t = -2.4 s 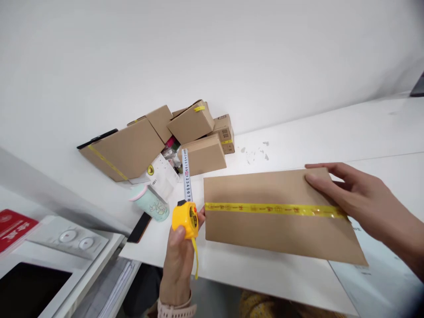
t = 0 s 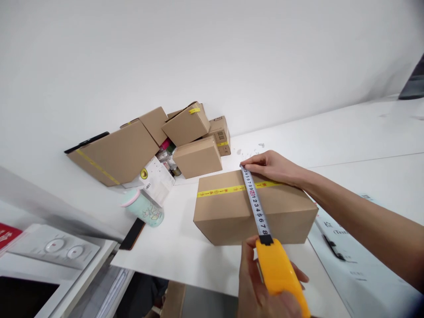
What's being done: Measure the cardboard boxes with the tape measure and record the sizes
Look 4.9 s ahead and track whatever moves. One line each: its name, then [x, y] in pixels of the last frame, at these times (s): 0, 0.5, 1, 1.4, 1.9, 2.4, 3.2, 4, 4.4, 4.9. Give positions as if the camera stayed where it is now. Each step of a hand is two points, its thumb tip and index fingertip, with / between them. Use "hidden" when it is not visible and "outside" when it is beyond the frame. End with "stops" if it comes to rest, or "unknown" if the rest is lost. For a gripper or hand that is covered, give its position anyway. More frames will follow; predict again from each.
cardboard box with yellow tape: [254, 207] [254, 207] [247, 208] [240, 196] [235, 198] stops
yellow tape measure: [281, 276] [285, 292] [181, 226] [187, 229] [203, 198] [219, 190] stops
black and clear pen: [329, 241] [329, 241] [329, 241] [325, 234] [322, 229] [354, 215] [357, 215] [355, 218] [355, 222] [355, 222]
left hand: [286, 286]/[277, 251] [257, 266]/[264, 253] [176, 224]/[182, 215] [189, 229]/[188, 218] [215, 205]/[195, 187] [251, 216]/[244, 193] unknown
right hand: [243, 168]/[240, 169] [265, 247]/[250, 240] [288, 185]/[273, 184] [281, 214]/[283, 185] [319, 212]/[337, 218] [338, 200]/[321, 195] [313, 205]/[312, 215] [309, 211]/[320, 221] [311, 214]/[319, 224] [309, 214]/[318, 224]

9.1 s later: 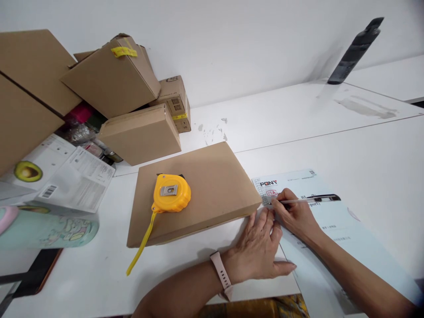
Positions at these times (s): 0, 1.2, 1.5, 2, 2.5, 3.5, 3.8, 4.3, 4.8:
yellow tape measure: [172, 193] [172, 193] [172, 193] [172, 193] [172, 193] [172, 193] [176, 189] [181, 228] [227, 316]
black and clear pen: [305, 201] [306, 198] [308, 198] [309, 199] [308, 198] [289, 206] stops
left hand: [300, 270]/[278, 223] [300, 270]/[278, 224] [299, 268]/[277, 222] [298, 267]/[277, 221] [299, 269]/[277, 222] [302, 266]/[297, 235] [207, 193]/[183, 169] [198, 241]/[176, 208] unknown
right hand: [271, 199]/[280, 206] [273, 199]/[281, 206] [274, 198]/[281, 205] [274, 198]/[281, 205] [274, 198]/[281, 205] [299, 195]/[279, 179] [293, 189]/[279, 182] [315, 185]/[302, 173] [293, 280]/[271, 308]

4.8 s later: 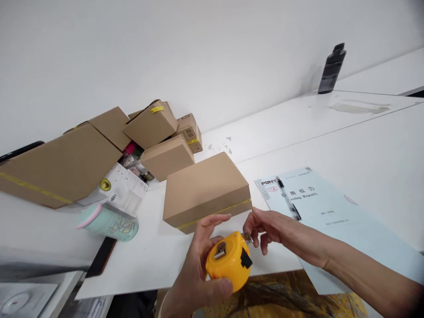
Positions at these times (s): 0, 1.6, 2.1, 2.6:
yellow tape measure: [229, 261] [153, 199] [147, 208] [180, 242]
left hand: [237, 284]/[224, 219] [139, 192]/[150, 192] [131, 201]/[143, 200] [162, 248]/[171, 237]
right hand: [251, 210]/[249, 238] [222, 166]/[234, 175] [224, 169]/[230, 171] [194, 175]/[201, 175]

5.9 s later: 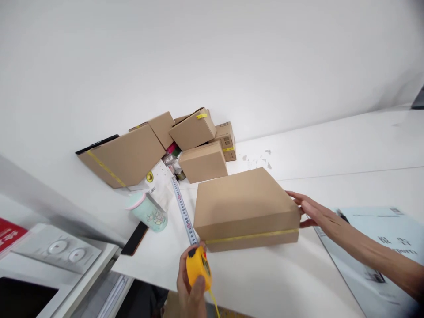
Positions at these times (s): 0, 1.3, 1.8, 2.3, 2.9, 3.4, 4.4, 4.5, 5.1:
cardboard box with yellow tape: [245, 210] [234, 187] [255, 181] [254, 187] [245, 184] [246, 192] stops
yellow tape measure: [198, 269] [187, 194] [228, 207] [228, 216] [247, 225] [268, 235] [238, 268] [242, 273] [239, 222]
left hand: [195, 270]/[191, 246] [183, 191]/[190, 186] [222, 200]/[233, 196] [233, 233]/[243, 193] [269, 223]/[263, 206] [287, 236]/[268, 208] [233, 260]/[249, 229] [239, 266]/[249, 233] [233, 211]/[247, 203]
right hand: [301, 200]/[284, 188] [273, 193]/[270, 189] [274, 178]/[275, 165] [280, 169]/[274, 157] [272, 196]/[251, 164] [256, 154]/[253, 160] [252, 161]/[252, 163] stops

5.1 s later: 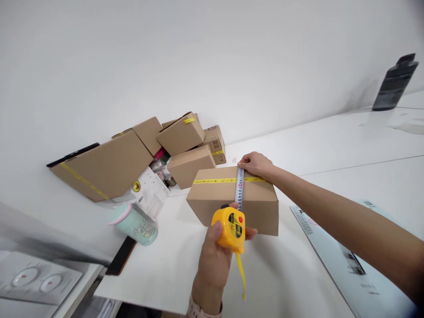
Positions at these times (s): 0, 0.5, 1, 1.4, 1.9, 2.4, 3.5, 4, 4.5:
yellow tape measure: [230, 228] [231, 227] [250, 264] [182, 228] [181, 212] [185, 211] [229, 185] stops
black and clear pen: [352, 258] [352, 258] [352, 258] [352, 258] [352, 258] [352, 258] [357, 207] [336, 212] [328, 214]
left hand: [220, 220]/[235, 210] [225, 217]/[237, 206] [264, 305]/[237, 219] [193, 236]/[174, 206] [180, 214]/[182, 202] [196, 213]/[184, 196] [353, 292]/[334, 257] [351, 291]/[328, 251] [350, 295]/[327, 255]
right hand: [239, 166]/[240, 168] [238, 167]/[239, 168] [246, 191]/[246, 195] [281, 187]/[274, 182] [273, 193]/[262, 171] [317, 206]/[319, 204] [323, 205]/[325, 218] [309, 223]/[313, 228] [308, 226]/[321, 235]

